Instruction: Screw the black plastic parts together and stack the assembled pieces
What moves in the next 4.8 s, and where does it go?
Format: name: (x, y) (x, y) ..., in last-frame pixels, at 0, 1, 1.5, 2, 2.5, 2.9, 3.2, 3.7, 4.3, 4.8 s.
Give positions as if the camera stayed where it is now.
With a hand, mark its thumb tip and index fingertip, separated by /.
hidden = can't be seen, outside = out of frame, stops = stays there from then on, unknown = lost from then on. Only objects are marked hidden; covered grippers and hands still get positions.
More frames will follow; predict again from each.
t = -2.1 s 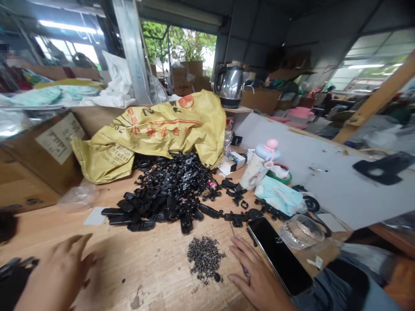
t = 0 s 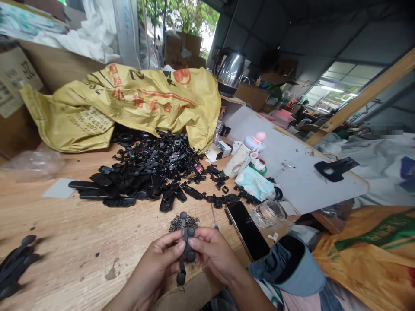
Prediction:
black plastic frame with knobbed arms: (185, 245) (198, 247) (199, 254) (209, 254) (204, 252) (195, 255) (196, 255) (198, 252) (195, 254) (191, 253)
black oblong plastic cover: hidden hidden (121, 205) (135, 210) (184, 254) (183, 253) (185, 252) (186, 247) (188, 250) (185, 250)
left hand: (189, 243)/(190, 233) (181, 228)/(187, 226) (114, 211)/(119, 211) (139, 214)/(140, 207) (183, 243)/(187, 233) (184, 248)/(188, 238) (188, 251)/(193, 235) (187, 246)/(194, 231) (191, 247)/(201, 238) (190, 245)/(200, 240)
right hand: (189, 241)/(189, 246) (199, 237)/(199, 246) (199, 244)/(197, 251) (207, 244)/(204, 248) (204, 243)/(200, 248) (195, 245)/(189, 252) (195, 244)/(190, 253) (196, 240)/(196, 251) (192, 252)/(203, 254) (189, 257)/(198, 257)

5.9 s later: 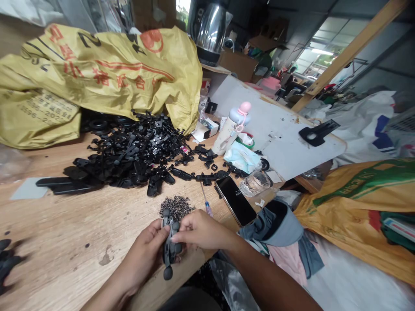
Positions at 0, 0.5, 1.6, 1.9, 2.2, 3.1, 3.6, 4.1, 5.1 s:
small purple-handled screwdriver: (207, 206) (212, 206) (163, 236) (152, 253) (203, 228) (202, 213) (204, 209) (205, 192) (205, 192)
black plastic frame with knobbed arms: (170, 244) (149, 238) (149, 238) (147, 239) (65, 246) hidden hidden hidden hidden
black oblong plastic cover: (168, 244) (147, 238) (147, 239) (145, 240) (62, 249) hidden hidden hidden hidden
black plastic frame with knobbed arms: hidden hidden hidden hidden hidden hidden hidden (159, 192) (183, 209)
left hand: (173, 226)/(176, 230) (153, 221)/(152, 223) (152, 223)/(155, 222) (153, 222)/(154, 223) (71, 241)/(67, 233) (106, 161)/(100, 155) (119, 144)/(116, 143) (157, 199)/(149, 205) (159, 208)/(167, 201)
right hand: (176, 236)/(187, 239) (210, 210)/(203, 207) (163, 246)/(161, 242) (156, 258)/(151, 255) (201, 233)/(200, 223) (199, 223)/(194, 212) (203, 220)/(196, 213) (199, 217)/(198, 201) (182, 224)/(194, 210)

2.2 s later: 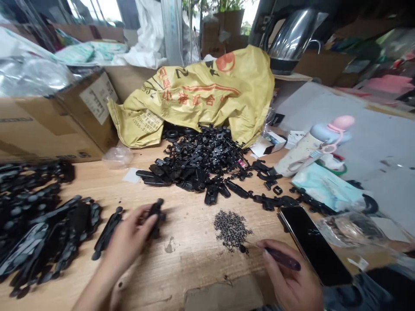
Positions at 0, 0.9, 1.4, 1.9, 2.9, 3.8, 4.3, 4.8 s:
small purple-handled screwdriver: (275, 254) (262, 233) (264, 230) (267, 210) stops
black plastic frame with knobbed arms: hidden hidden hidden (227, 198) (255, 225) (245, 218) (240, 225) (241, 229)
left hand: (159, 217)/(155, 209) (180, 160)/(175, 154) (191, 146)/(188, 146) (225, 205)/(217, 208) (231, 216)/(233, 210) (249, 220)/(242, 199) (243, 228)/(250, 207) (238, 234)/(243, 220)
right hand: (268, 257)/(266, 246) (258, 243)/(252, 229) (263, 241)/(255, 230) (267, 239)/(266, 220) (254, 241)/(276, 232) (262, 223)/(262, 220) (265, 223)/(266, 207) (253, 232)/(246, 216)

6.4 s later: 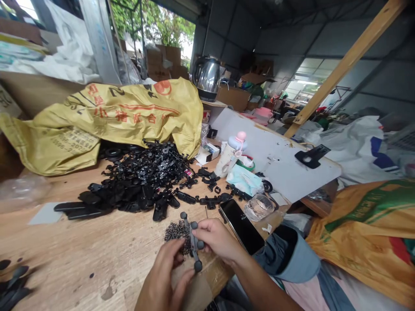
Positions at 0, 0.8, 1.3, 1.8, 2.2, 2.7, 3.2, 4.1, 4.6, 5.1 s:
black plastic frame with knobbed arms: (192, 242) (194, 247) (188, 235) (192, 239) (188, 235) (185, 243) (202, 244) (208, 250) (202, 252) (208, 248)
left hand: (185, 266)/(183, 241) (178, 234)/(184, 237) (188, 250)/(182, 243) (196, 258)/(194, 249) (172, 243)/(177, 238) (187, 248)/(183, 245) (169, 237)/(170, 227) (111, 203)/(109, 196) (126, 189)/(114, 196) (156, 246)/(157, 234)
right hand: (190, 233)/(197, 242) (190, 238)/(195, 246) (203, 228)/(193, 222) (188, 238)/(201, 250) (194, 238)/(199, 245) (201, 230)/(193, 228) (197, 235)/(203, 243) (203, 238)/(208, 247) (199, 242)/(203, 251) (204, 237)/(206, 243)

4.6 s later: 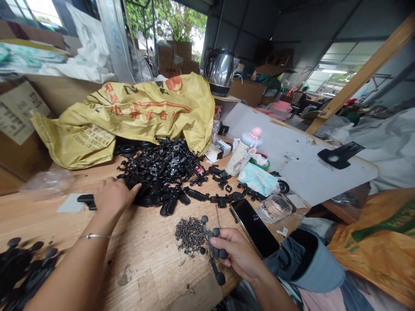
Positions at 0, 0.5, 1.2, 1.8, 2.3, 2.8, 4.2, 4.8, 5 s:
small purple-handled screwdriver: (218, 219) (218, 219) (218, 219) (218, 219) (218, 219) (218, 219) (222, 231) (191, 233) (183, 234)
black plastic frame with knobbed arms: (213, 250) (219, 246) (209, 259) (210, 261) (208, 263) (209, 262) (172, 256) (163, 258) (162, 260)
black oblong plastic cover: hidden (166, 234) (180, 245) (197, 262) (198, 270) (197, 259) (170, 256) (161, 258) (160, 260)
left hand: (139, 183)/(129, 190) (167, 240)/(168, 228) (189, 238)/(191, 236) (194, 254)/(200, 244) (198, 259)/(201, 250) (198, 259)/(197, 237) (179, 241)/(180, 240) (173, 243)/(170, 242) (172, 244)/(169, 243)
right hand: (210, 239)/(214, 248) (215, 235)/(217, 241) (206, 252)/(202, 256) (210, 255)/(203, 260) (211, 259)/(204, 263) (206, 251)/(202, 254) (221, 235)/(215, 235) (186, 243)/(183, 235) (184, 242)/(180, 235)

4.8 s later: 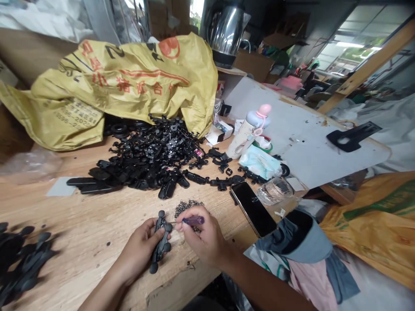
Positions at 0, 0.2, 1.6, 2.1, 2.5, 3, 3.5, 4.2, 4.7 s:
small purple-handled screwdriver: (191, 221) (184, 222) (226, 220) (220, 203) stops
black plastic frame with knobbed arms: hidden hidden hidden hidden (175, 172) (192, 219) (197, 227) (210, 229) hidden
right hand: (184, 227)/(181, 220) (182, 226)/(178, 219) (222, 225)/(213, 217) (184, 175)/(176, 168) (179, 174)/(176, 174) (210, 219)/(203, 213) (200, 218)/(202, 226) (211, 221)/(214, 223) unknown

